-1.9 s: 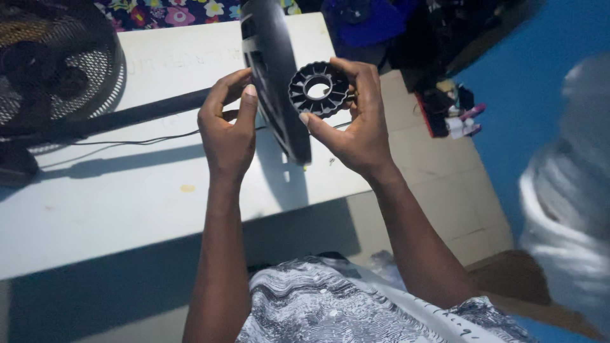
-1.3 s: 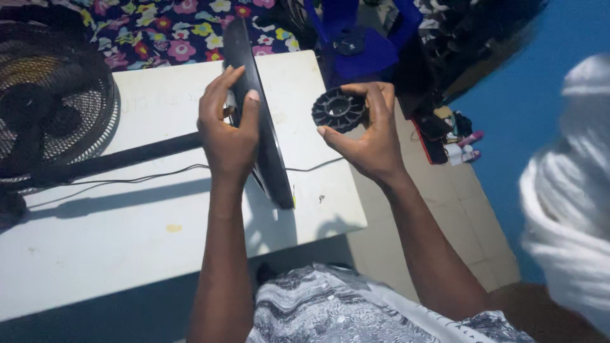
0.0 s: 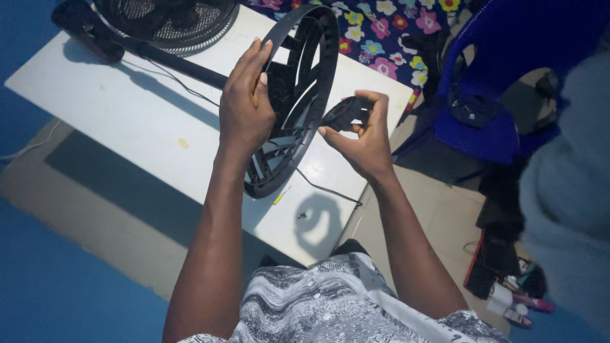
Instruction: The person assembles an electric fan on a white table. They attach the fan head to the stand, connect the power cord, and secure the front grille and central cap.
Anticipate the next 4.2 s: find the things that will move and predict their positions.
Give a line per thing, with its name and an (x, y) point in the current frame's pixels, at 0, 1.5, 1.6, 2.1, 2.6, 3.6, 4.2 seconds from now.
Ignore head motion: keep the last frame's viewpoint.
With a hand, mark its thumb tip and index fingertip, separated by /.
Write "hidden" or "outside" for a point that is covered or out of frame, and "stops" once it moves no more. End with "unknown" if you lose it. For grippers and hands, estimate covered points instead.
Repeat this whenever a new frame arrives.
black ribbed plastic locking nut: (345, 113) (293, 106) (294, 108) (298, 98) (300, 99) (297, 103) (297, 104)
round black slotted fan base: (291, 98) (296, 96) (298, 99) (300, 92) (302, 95) stops
left hand: (261, 75)/(269, 40) (291, 139)/(291, 122) (300, 147)/(291, 120) (300, 143)/(270, 117) (303, 142)/(272, 118) (304, 142)/(280, 118) (306, 137)/(280, 116)
right hand: (322, 130)/(356, 93) (283, 116)/(297, 91) (285, 114)/(296, 90) (287, 109)/(304, 87) (287, 102)/(307, 97) (299, 90)/(307, 97) (304, 82)/(300, 118)

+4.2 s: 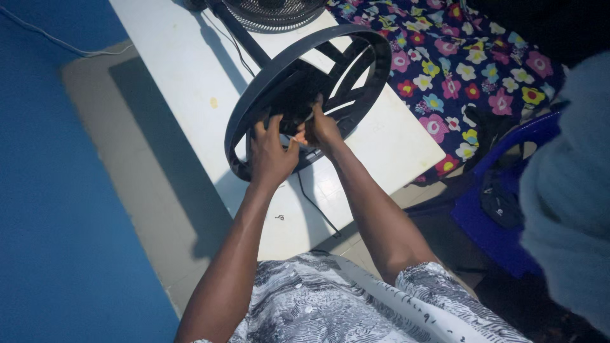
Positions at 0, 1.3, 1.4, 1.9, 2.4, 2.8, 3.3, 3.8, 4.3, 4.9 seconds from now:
right hand: (316, 97)/(303, 128) (296, 112)/(315, 102) (309, 98)/(299, 123) (304, 104)/(310, 107) (303, 99)/(309, 102) (290, 107)/(314, 95) (290, 107)/(312, 100) (291, 111)/(311, 97) (297, 105)/(310, 100) (315, 98)/(293, 122)

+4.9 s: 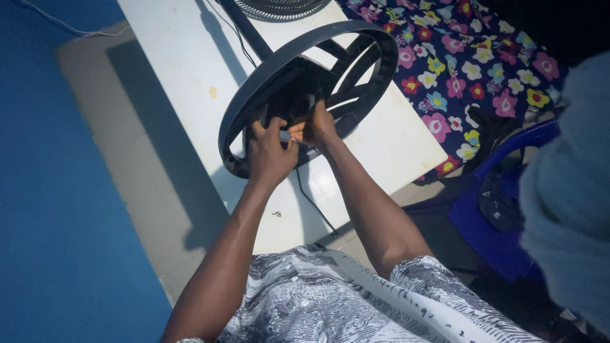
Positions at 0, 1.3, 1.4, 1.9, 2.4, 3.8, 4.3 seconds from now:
black ribbed plastic locking nut: (302, 107) (308, 106) (309, 107) (310, 107) (315, 104) (309, 109) (307, 110)
left hand: (294, 142)/(283, 121) (295, 144)/(286, 123) (294, 144)/(286, 124) (296, 144)/(286, 126) (301, 102)/(298, 77) (272, 95)/(256, 67) (246, 108)/(252, 80)
right hand: (319, 96)/(296, 119) (300, 112)/(321, 103) (299, 112)/(319, 99) (298, 105)/(318, 95) (297, 102)/(314, 95) (297, 116)/(318, 96) (292, 113)/(308, 111)

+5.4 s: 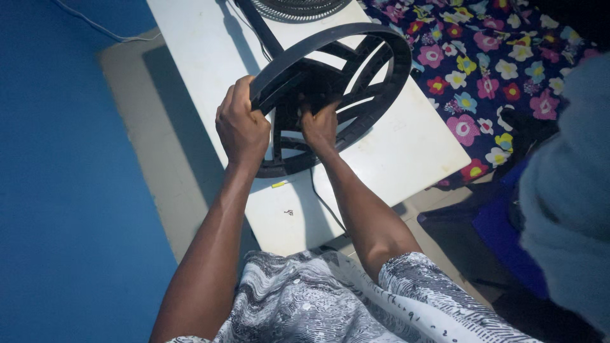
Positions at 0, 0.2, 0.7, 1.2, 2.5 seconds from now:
round black slotted fan base: (318, 98) (318, 97) (317, 97) (309, 95) (310, 135)
left hand: (249, 108)/(255, 80) (249, 110)/(253, 78) (252, 107)/(253, 76) (267, 105)/(258, 76) (212, 113)/(217, 89)
right hand: (302, 96)/(329, 92) (303, 98)/(327, 96) (302, 97)/(327, 95) (310, 105)/(336, 98) (370, 129)/(359, 120)

